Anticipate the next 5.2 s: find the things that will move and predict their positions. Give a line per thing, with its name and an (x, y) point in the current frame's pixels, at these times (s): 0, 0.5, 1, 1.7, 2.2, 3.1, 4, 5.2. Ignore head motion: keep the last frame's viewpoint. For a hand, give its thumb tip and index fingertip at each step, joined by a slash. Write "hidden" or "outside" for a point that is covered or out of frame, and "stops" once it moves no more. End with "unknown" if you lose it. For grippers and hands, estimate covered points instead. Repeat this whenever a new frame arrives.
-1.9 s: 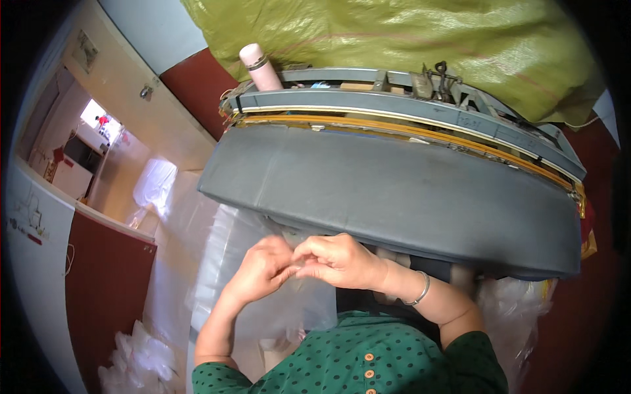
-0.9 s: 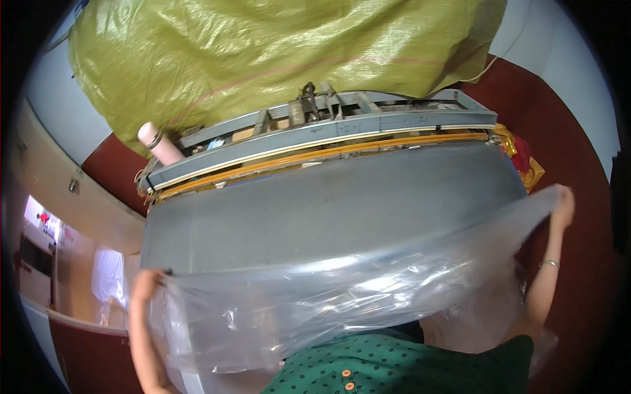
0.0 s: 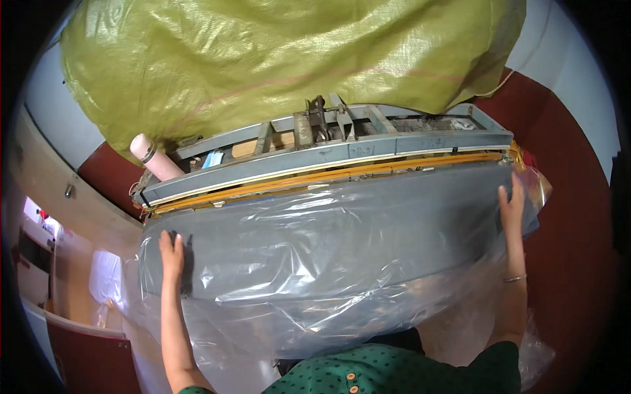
clear plastic sheet: (335, 271) (355, 262) (330, 265) (273, 262) (273, 261) (271, 348) (271, 348) hidden
clear plastic sheet: hidden hidden hidden (220, 391) (219, 393) (196, 373) (218, 321) (380, 278)
left hand: (179, 237)/(165, 231) (145, 246)/(138, 242) (125, 252)/(122, 251) outside outside (151, 349)/(154, 346) unknown
right hand: (502, 188)/(515, 173) (501, 198)/(511, 188) (495, 181)/(504, 172) (473, 140)/(480, 127) (463, 137)/(468, 125) (217, 348)/(187, 313) (375, 352)/(379, 338) (500, 202)/(508, 194)

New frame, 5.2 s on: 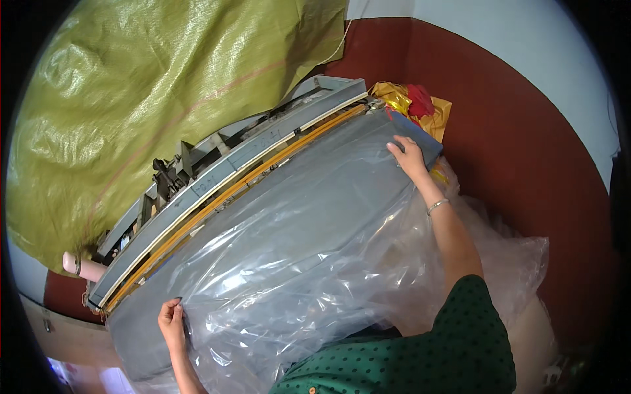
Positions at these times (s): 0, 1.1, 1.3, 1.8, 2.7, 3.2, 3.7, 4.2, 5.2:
clear plastic sheet: (311, 276) (316, 265) (320, 265) (262, 314) (218, 321) (252, 316) (258, 309) (274, 275) (269, 282)
left hand: (179, 306)/(180, 303) (201, 310)/(197, 301) (202, 330)/(199, 322) outside (73, 331)/(73, 338) (146, 323)/(139, 318) (144, 300)/(141, 301) (109, 306)/(114, 308) (108, 321)/(108, 322)
right hand: (388, 150)/(394, 137) (390, 132)/(397, 132) (391, 131)/(398, 130) (398, 125)/(401, 125) (416, 123)/(421, 122) (441, 130)/(446, 130) (463, 134)/(464, 135) (423, 106)/(425, 105) (368, 107)/(369, 107)

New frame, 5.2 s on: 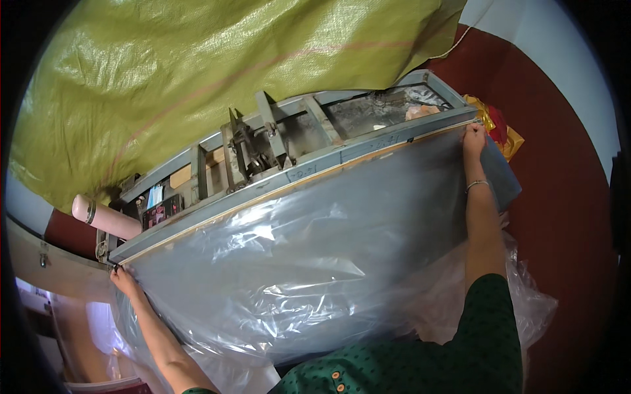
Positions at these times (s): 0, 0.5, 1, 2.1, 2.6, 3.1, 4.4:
clear plastic sheet: (315, 266) (315, 272) (287, 306) (317, 287) (316, 323) (316, 319) (324, 314)
left hand: (118, 266)/(118, 266) (132, 266)/(133, 269) (149, 294)/(152, 299) (236, 348)/(218, 334) (238, 356)/(236, 353) (186, 318)/(172, 303) (284, 359)/(278, 346)
right hand: (469, 123)/(470, 123) (467, 126)/(468, 127) (471, 124)/(474, 112) (515, 171)/(518, 173) (506, 167)/(509, 168) (506, 165)/(509, 170) (504, 164)/(507, 163)

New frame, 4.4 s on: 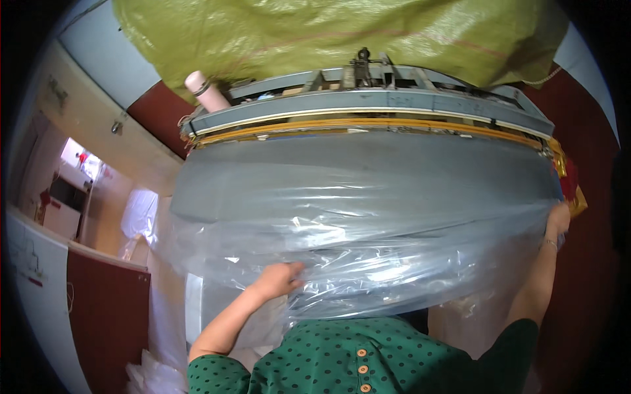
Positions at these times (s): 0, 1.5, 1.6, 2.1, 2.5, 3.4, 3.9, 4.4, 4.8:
clear plastic sheet: (360, 256) (339, 242) (338, 242) (388, 210) (386, 202) (353, 212) (340, 232) (327, 230) (324, 238)
left hand: (300, 282)/(303, 268) (256, 170)/(252, 160) (255, 169)/(251, 159) (213, 150)/(216, 153) (216, 139)/(216, 145) (215, 156)/(211, 157) (248, 160)/(244, 166) (210, 170)/(203, 166) (192, 191)/(178, 183)
right hand: (560, 201)/(563, 203) (577, 212)/(576, 211) (578, 214)/(577, 213) (563, 169)/(560, 172) (533, 143)/(533, 147) (534, 149)/(542, 147) (527, 136)/(533, 126) (314, 156)/(321, 149) (394, 170)/(399, 172)

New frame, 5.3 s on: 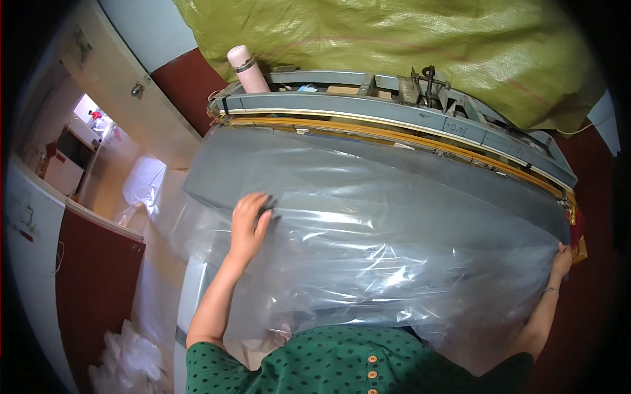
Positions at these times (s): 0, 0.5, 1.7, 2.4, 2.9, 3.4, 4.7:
clear plastic sheet: (365, 251) (366, 255) (377, 247) (418, 233) (417, 220) (409, 227) (384, 255)
left hand: (271, 215)/(265, 197) (283, 194)/(278, 190) (301, 154)/(296, 146) (248, 127)/(249, 132) (251, 119)/(251, 125) (242, 131)/(243, 127) (364, 177)/(365, 170)
right hand: (562, 242)/(563, 250) (561, 240)/(563, 247) (570, 261)/(567, 265) (551, 202)/(550, 205) (545, 184)/(546, 188) (549, 190)/(551, 192) (388, 177)/(384, 174)

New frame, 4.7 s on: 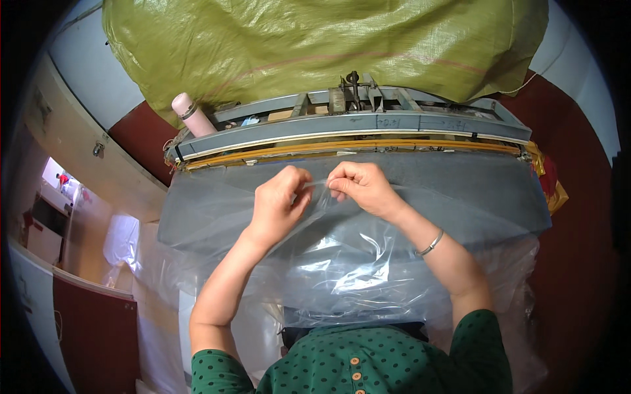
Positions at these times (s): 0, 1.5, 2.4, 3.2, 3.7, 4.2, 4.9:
clear plastic sheet: (345, 256) (399, 265) (341, 255) (343, 258) (350, 250) (380, 237) (375, 215)
left hand: (309, 189)/(306, 183) (474, 250)/(478, 226) (97, 224)/(98, 227) (254, 196)/(253, 190) (266, 182)/(262, 181) (225, 169)/(226, 168) (211, 160)/(211, 165)
right hand: (331, 184)/(327, 182) (535, 186)/(535, 193) (532, 183)/(534, 188) (541, 188)/(544, 193) (557, 197)/(555, 196) (545, 175)/(544, 176) (508, 148)/(511, 152)

